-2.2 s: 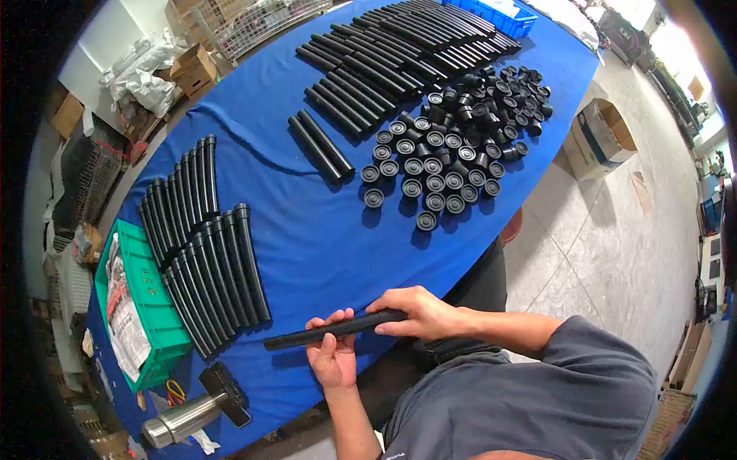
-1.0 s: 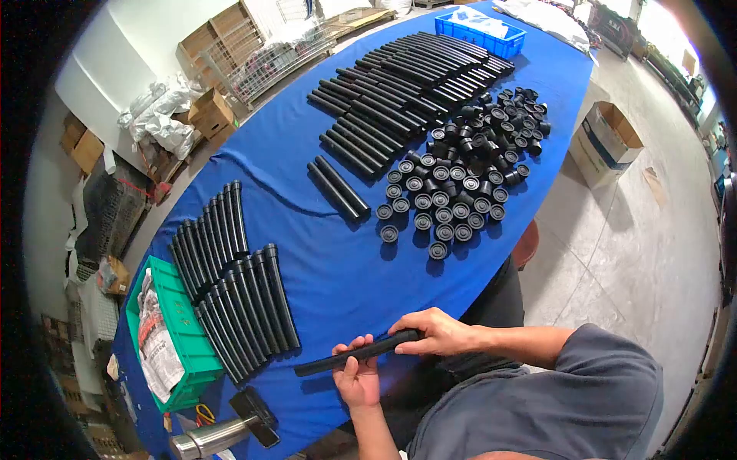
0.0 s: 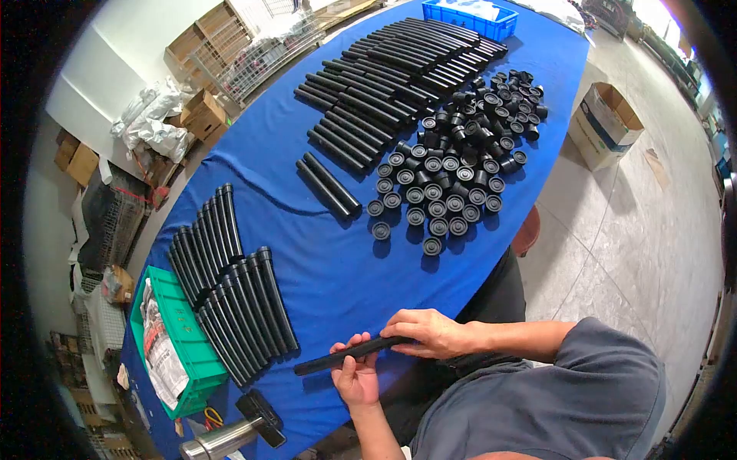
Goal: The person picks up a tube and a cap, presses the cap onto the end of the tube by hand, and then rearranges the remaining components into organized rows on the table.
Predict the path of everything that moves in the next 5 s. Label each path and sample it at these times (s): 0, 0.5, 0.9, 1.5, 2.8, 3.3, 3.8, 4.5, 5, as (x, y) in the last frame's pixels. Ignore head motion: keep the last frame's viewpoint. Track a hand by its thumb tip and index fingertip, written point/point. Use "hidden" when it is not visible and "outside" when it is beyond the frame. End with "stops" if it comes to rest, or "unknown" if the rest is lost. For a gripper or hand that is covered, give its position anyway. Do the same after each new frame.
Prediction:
black tube with end cap: (356, 352) (357, 351) (380, 345) (236, 275) (190, 254) stops
black plastic tube: (324, 189) (324, 189) (324, 189) (324, 189) (324, 189) (324, 189) (315, 199) (331, 343) (336, 365)
round black end cap: (380, 231) (380, 231) (380, 231) (380, 231) (380, 231) (380, 231) (380, 231) (361, 257) (347, 276)
left hand: (349, 359)/(340, 345) (353, 362)/(341, 346) (318, 392)/(312, 377) (238, 304)/(224, 297) (201, 245)/(188, 245) (289, 209)/(280, 198) (328, 202)/(303, 188) (333, 373)/(320, 353) (329, 387)/(319, 372)
right hand: (393, 352)/(383, 332) (390, 343)/(383, 335) (402, 321)/(399, 321) (356, 324)/(341, 293) (355, 308)/(353, 298) (358, 312)/(358, 302) (357, 310)/(360, 301) (380, 237)/(378, 225) (356, 279)/(346, 273)

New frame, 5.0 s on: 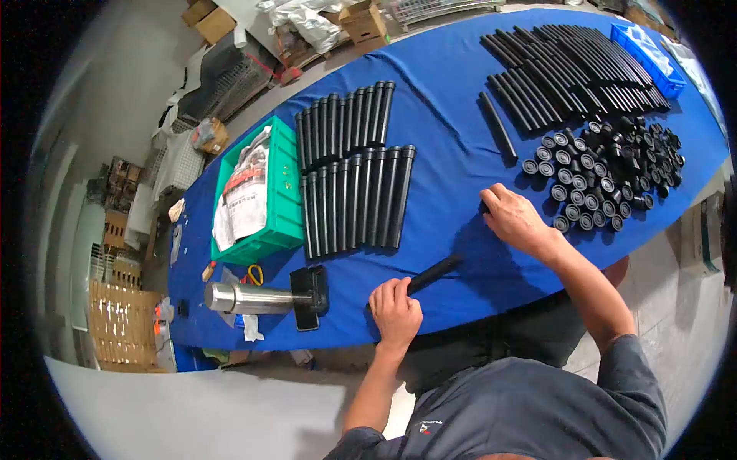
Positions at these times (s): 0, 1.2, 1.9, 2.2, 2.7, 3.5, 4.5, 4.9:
black plastic tube: (421, 282) (455, 291) (456, 295) (463, 290) (437, 285) (453, 290) (456, 292) (420, 281)
left hand: (404, 298)/(406, 279) (443, 300)/(443, 281) (449, 309)/(445, 287) (454, 309)/(448, 290) (447, 298)/(441, 283) (444, 298)/(444, 279) (459, 301)/(468, 288) (458, 287)/(451, 267)
right hand: (493, 213)/(488, 203) (475, 302)/(467, 281) (478, 300)/(469, 279) (481, 294)/(474, 280) (479, 302)/(471, 268) (480, 303)/(471, 280) (481, 299)/(479, 280) (481, 285)/(482, 260)

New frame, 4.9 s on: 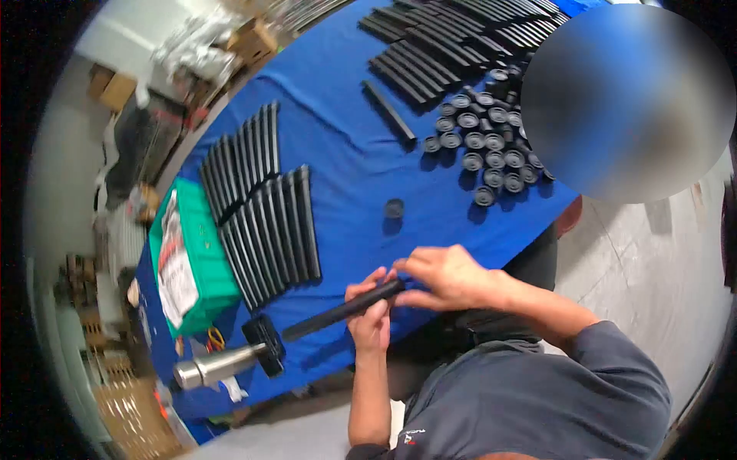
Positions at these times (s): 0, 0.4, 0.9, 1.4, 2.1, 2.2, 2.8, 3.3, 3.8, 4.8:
black plastic tube: (343, 310) (334, 311) (339, 305) (345, 300) (343, 299) (343, 298) (351, 297) stops
round black end cap: (394, 208) (394, 205) (400, 271) (405, 275) (407, 277) stops
left hand: (384, 304)/(370, 285) (368, 301)/(359, 284) (364, 298)/(357, 283) (372, 292)/(366, 277) (374, 290)/(371, 277) (373, 289)/(371, 276) (344, 302)/(339, 285) (344, 301)/(340, 291) (348, 307)/(339, 295) (348, 308)/(339, 296)
right hand: (405, 298)/(398, 271) (398, 217)/(376, 201) (395, 288)/(387, 266) (401, 286)/(395, 269) (402, 288)/(396, 269) (402, 288)/(396, 269) (406, 291)/(402, 270) (396, 294)/(390, 274) (398, 298)/(388, 271) (391, 293)/(381, 265)

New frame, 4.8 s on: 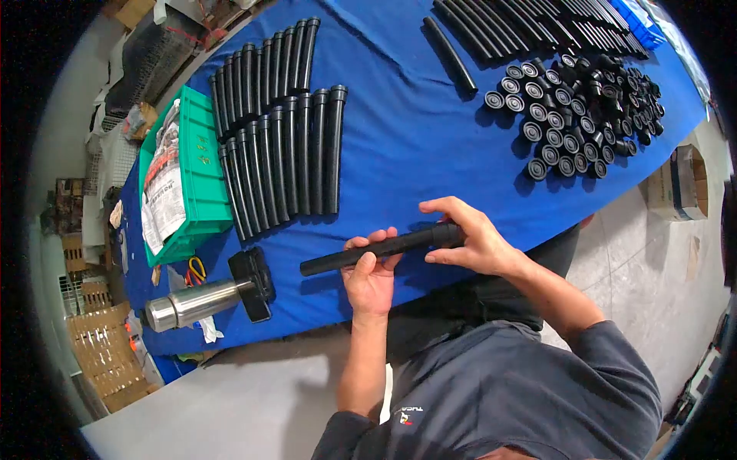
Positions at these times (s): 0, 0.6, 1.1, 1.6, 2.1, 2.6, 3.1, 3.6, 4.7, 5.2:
round black end cap: (453, 235) (454, 241) (457, 242) (455, 242) (453, 247) (459, 243) (453, 247) (454, 250) (465, 243) (465, 236)
right hand: (430, 249)/(425, 213) (435, 259)/(431, 234) (437, 260)/(432, 235) (436, 260)/(434, 235) (434, 261)/(433, 234) (437, 261)/(433, 240) (435, 262)/(429, 240) (437, 263)/(431, 238) (444, 250)/(439, 227) (447, 259)/(443, 237)

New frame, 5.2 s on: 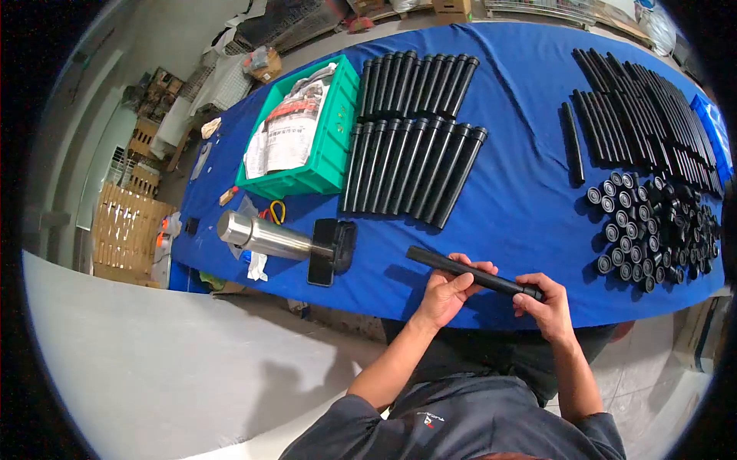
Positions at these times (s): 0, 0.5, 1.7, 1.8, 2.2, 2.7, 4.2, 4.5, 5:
black plastic tube: (473, 274) (516, 275) (433, 73) (438, 69) (436, 71) (433, 71) (598, 74) stops
round black end cap: (534, 292) (560, 284) (433, 47) (436, 46) (432, 50) (430, 50) (504, 51) stops
black plastic tube: (573, 143) (573, 143) (573, 143) (573, 143) (573, 143) (573, 143) (582, 122) stops
left hand: (469, 276)/(469, 260) (438, 269)/(442, 253) (423, 79)/(409, 79) (426, 75)/(413, 75) (421, 75)/(412, 72) (421, 77)/(408, 70) (600, 143)/(592, 120) (607, 137)/(607, 120) (603, 143)/(604, 132)
right hand: (513, 304)/(517, 286) (535, 285)/(532, 275) (519, 195)/(522, 187) (518, 195)/(523, 189) (518, 195)/(522, 189) (518, 197)/(521, 190) (518, 198)/(523, 197) stops

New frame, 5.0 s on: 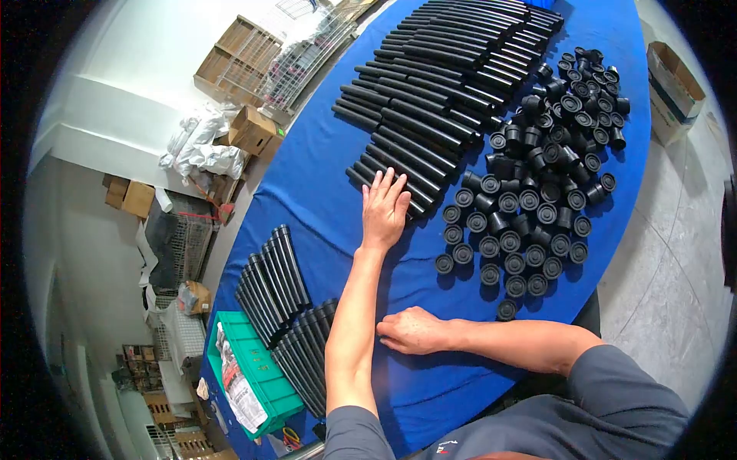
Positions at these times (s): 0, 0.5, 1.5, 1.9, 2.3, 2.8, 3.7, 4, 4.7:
black plastic tube: (378, 195) (373, 204) (368, 209) (362, 218) stops
black plastic tube: (386, 190) (380, 197) (377, 202) (371, 210) stops
black plastic tube: (393, 183) (387, 191) (383, 195) (380, 202) (379, 204) (378, 206) (376, 206) (376, 206) (384, 209)
black plastic tube: (400, 175) (400, 175) (400, 175) (400, 175) (400, 175) (386, 195) (384, 198) (383, 195) (392, 205)
black plastic tube: (407, 162) (407, 162) (407, 162) (407, 162) (407, 162) (407, 162) (391, 189) (389, 185) (397, 194)
black plastic tube: (412, 152) (412, 152) (412, 152) (412, 152) (412, 152) (412, 152) (399, 177) (399, 177) (404, 184)
left hand: (410, 194)/(404, 176) (403, 201)/(396, 182) (395, 204)/(384, 185) (384, 207)/(371, 190) (397, 205)/(383, 182) (416, 200)/(403, 172) (416, 196)/(408, 174) (402, 184)/(391, 164) (359, 118)/(362, 120)

